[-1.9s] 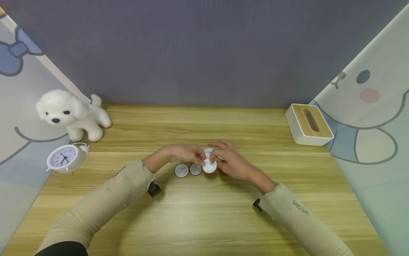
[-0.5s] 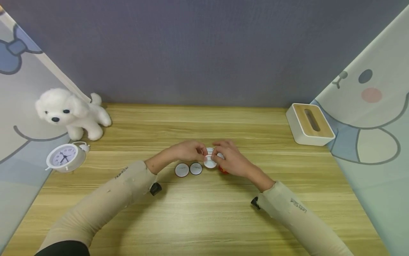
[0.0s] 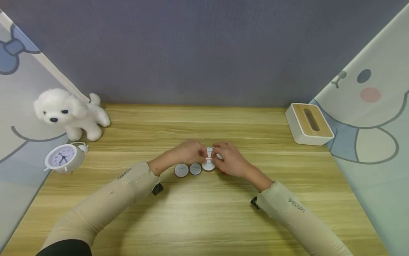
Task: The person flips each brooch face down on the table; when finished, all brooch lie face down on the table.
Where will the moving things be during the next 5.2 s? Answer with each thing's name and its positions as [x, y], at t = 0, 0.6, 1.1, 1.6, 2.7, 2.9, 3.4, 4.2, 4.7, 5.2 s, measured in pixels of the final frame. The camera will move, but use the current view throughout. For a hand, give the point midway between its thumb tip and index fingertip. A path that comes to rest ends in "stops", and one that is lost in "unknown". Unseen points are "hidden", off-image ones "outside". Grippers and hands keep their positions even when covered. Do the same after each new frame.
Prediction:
left hand: [205, 164] [205, 164] [205, 165] [205, 165] [216, 162] [217, 164] [218, 169] [218, 169] [216, 168] [220, 165]
right hand: [212, 163] [213, 164] [213, 164] [213, 164] [227, 162] [229, 166] [225, 169] [229, 171] [229, 172] [227, 169]

